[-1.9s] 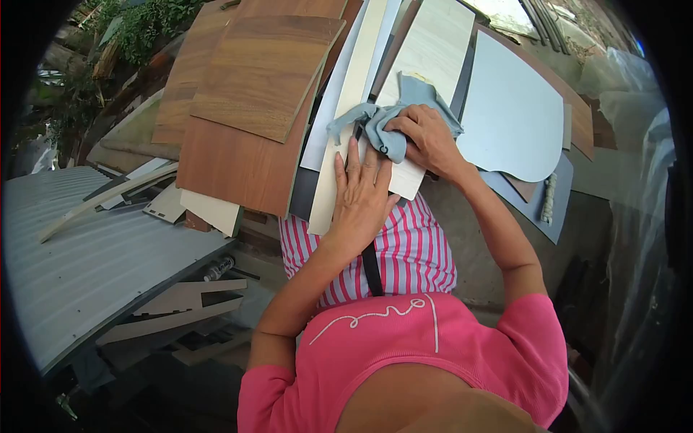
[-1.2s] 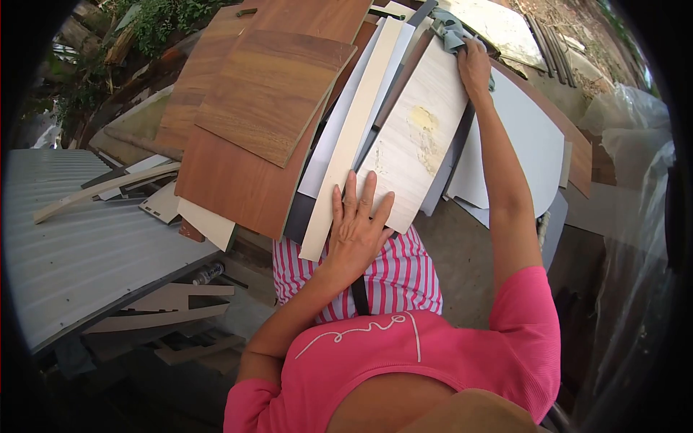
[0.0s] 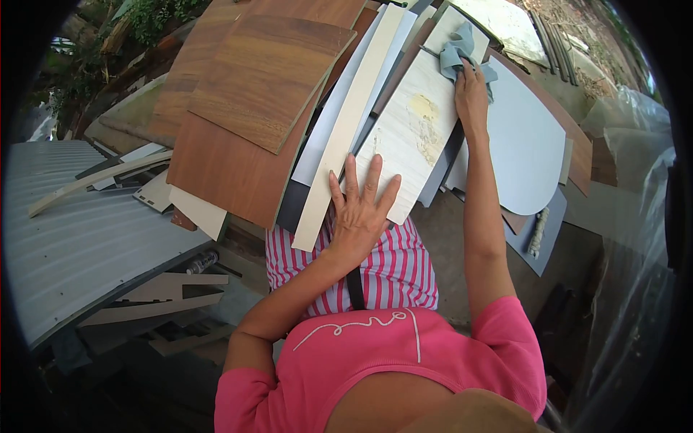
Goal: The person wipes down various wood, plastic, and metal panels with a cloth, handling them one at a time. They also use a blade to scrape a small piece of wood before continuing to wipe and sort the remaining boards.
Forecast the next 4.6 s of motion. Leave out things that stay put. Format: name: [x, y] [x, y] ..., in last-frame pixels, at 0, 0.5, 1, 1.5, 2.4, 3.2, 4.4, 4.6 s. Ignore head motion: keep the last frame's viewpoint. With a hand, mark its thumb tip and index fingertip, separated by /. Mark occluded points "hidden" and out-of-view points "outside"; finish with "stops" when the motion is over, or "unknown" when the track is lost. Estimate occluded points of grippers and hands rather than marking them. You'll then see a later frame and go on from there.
blue-gray cloth: [460, 54] [464, 169] [494, 204] [336, 134] [418, 167] [444, 135] stops
pale wood-grain plank with yellow stain: [418, 121] [432, 116] [460, 129] [293, 93] [275, 79] [238, 99] [245, 85] [256, 83]
left hand: [389, 221]/[398, 180] [434, 228]/[444, 197] [403, 224]/[393, 177] [249, 173]/[252, 154] [226, 144]/[216, 130] [269, 177]/[247, 152] [293, 182]/[276, 138] [300, 182]/[292, 139]
right hand: [461, 73]/[464, 60] [462, 175]/[449, 163] [487, 206]/[482, 179] [320, 153]/[308, 145] [429, 190]/[436, 175] [466, 159]/[479, 146] [465, 151]/[477, 145] [466, 151]/[479, 145]

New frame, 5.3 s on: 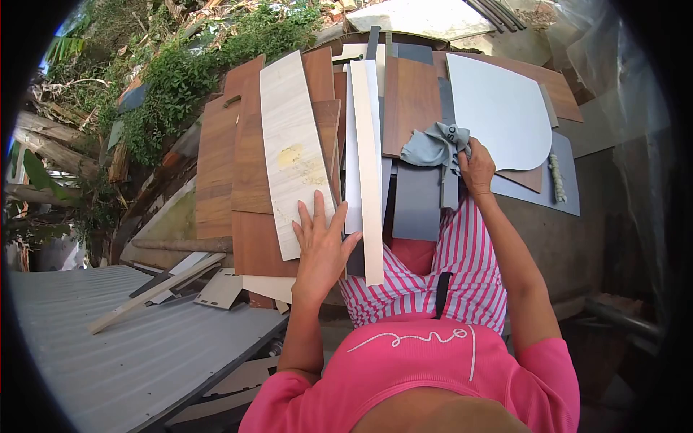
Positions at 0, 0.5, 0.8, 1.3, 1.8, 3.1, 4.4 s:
blue-gray cloth: [439, 146] [432, 147] [431, 179] [487, 205] [504, 178] [520, 153] [565, 185]
small rectangular brown board: [412, 103] [412, 103] [412, 103] [412, 103] [412, 103] [412, 103] [415, 118]
narrow dark gray strip: [447, 119] [447, 119] [447, 119] [447, 119] [447, 119] [447, 119] [448, 141]
left hand: [358, 236]/[343, 208] [354, 222]/[318, 194] [352, 212]/[314, 191] [465, 197]/[445, 175] [452, 190]/[435, 159] [424, 165]/[420, 131] [417, 125]/[383, 116]
right hand: [462, 151]/[467, 139] [460, 152]/[465, 141] [458, 193]/[459, 180] [509, 211]/[496, 207] [526, 176]/[519, 167] [536, 178]/[535, 167] [445, 198]/[462, 172]

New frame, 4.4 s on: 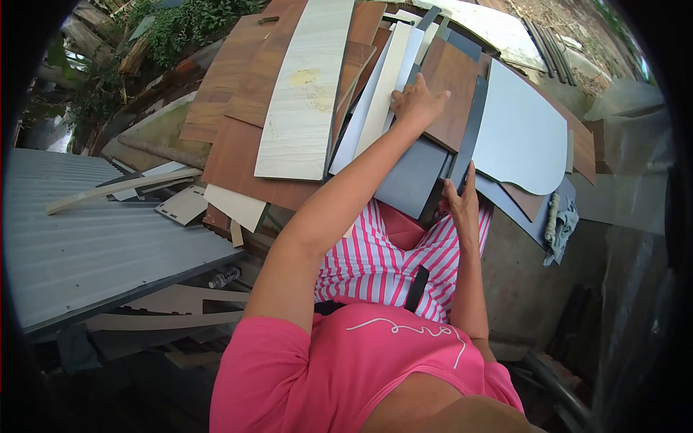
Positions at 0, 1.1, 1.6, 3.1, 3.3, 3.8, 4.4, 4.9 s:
small rectangular brown board: [446, 95] [475, 74] [396, 62] [313, 51] stops
narrow dark gray strip: [470, 130] [471, 144] [518, 145] [428, 116] [428, 116] [468, 125] [436, 130] [437, 125]
wide dark gray plank: [412, 175] [412, 175] [412, 175] [444, 136] [453, 137] [470, 145] [449, 125] [446, 118]
left hand: [448, 98]/[416, 78] [489, 109]/[453, 73] [356, 45]/[359, 46] [388, 118]/[373, 101] [433, 164]/[412, 135] [458, 181]/[450, 149] [423, 182]/[420, 150] [430, 177]/[423, 145]
right hand: [447, 182]/[472, 165] [447, 181]/[473, 167] [513, 200]/[522, 180] [436, 195]/[423, 196] [459, 197]/[442, 196] [482, 208]/[467, 206] [422, 209]/[416, 213] [450, 198]/[434, 205]

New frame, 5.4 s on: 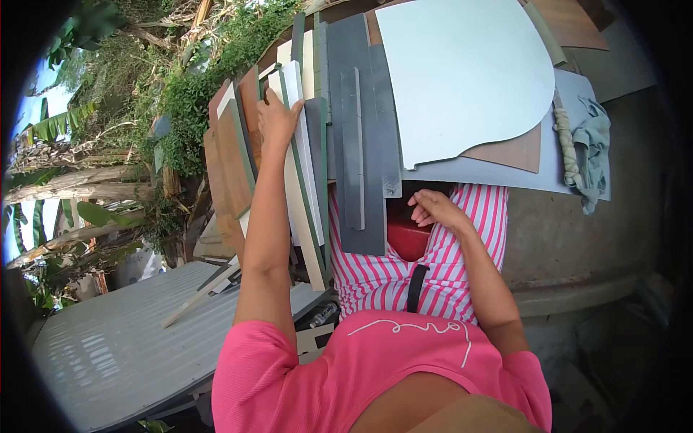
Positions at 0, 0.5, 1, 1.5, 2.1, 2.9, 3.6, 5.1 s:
small wood block with loose edging: [545, 35] [545, 35] [545, 35] [545, 35] [548, 27] [406, 203] [382, 224] [372, 228]
left hand: [298, 101]/[271, 88] [289, 101]/[273, 82] [482, 149]/[478, 99] unknown
right hand: [418, 193]/[412, 205] [419, 188]/[411, 199] [423, 187]/[412, 194] [534, 176]/[515, 174] [562, 36]/[570, 48] [422, 224]/[405, 232] [400, 231]/[385, 217] [373, 256]/[383, 219]

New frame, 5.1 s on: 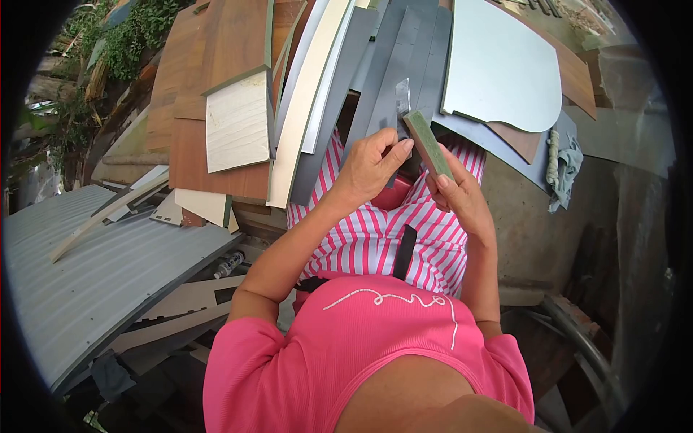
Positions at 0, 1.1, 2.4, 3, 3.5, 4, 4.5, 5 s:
small wood block with loose edging: [429, 147] [435, 170] [575, 93] stops
white curved panel: [501, 67] [501, 67] [501, 67] [512, 75] [512, 66] [518, 61] [521, 67] [548, 54]
left hand: [410, 143]/[391, 159] [421, 151]/[417, 156] [468, 172]/[463, 170] [480, 119]/[454, 100] [482, 136]/[463, 125] [485, 129]/[481, 132] [496, 119]/[492, 129] [533, 66]/[521, 78]
right hand: [440, 173]/[431, 144] [457, 175]/[412, 175] [570, 96]/[577, 101] [547, 125]/[557, 120] [543, 119]/[553, 113] [501, 126]/[517, 113] [519, 155]/[542, 141] [539, 125]/[555, 121]

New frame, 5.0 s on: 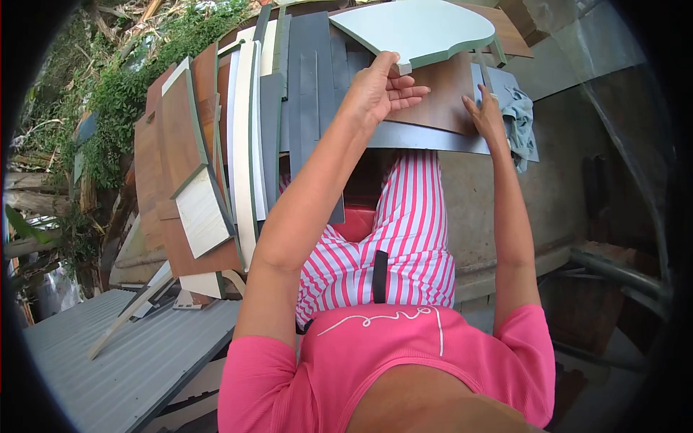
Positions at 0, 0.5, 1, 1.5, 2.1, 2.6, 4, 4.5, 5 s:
blue-gray cloth: [519, 122] [519, 122] [519, 122] [519, 122] [519, 122] [519, 122] [521, 107] [368, 137] [341, 70]
white curved panel: [417, 30] [427, 9] [427, 19] [410, 56] [416, 60] stops
square brown wood-grain panel: [435, 95] [437, 76] [457, 86] [520, 192] [432, 150] [339, 176] [339, 144] [319, 137] [305, 150]
left hand: [399, 54]/[399, 71] [379, 10]/[379, 29] [380, 32]/[381, 50] [387, 107]/[386, 121] [390, 142]/[401, 154] [285, 204]/[297, 192] [297, 168]/[304, 162] [287, 151]/[310, 141] [289, 155]/[306, 143]
right hand: [463, 97]/[480, 85] [456, 49]/[471, 49] [491, 63]/[479, 66] [574, 228]/[566, 216] [516, 154]/[496, 141] [423, 119]/[405, 120] [514, 123]/[528, 115] [376, 160]/[367, 140] [330, 77]/[326, 58]

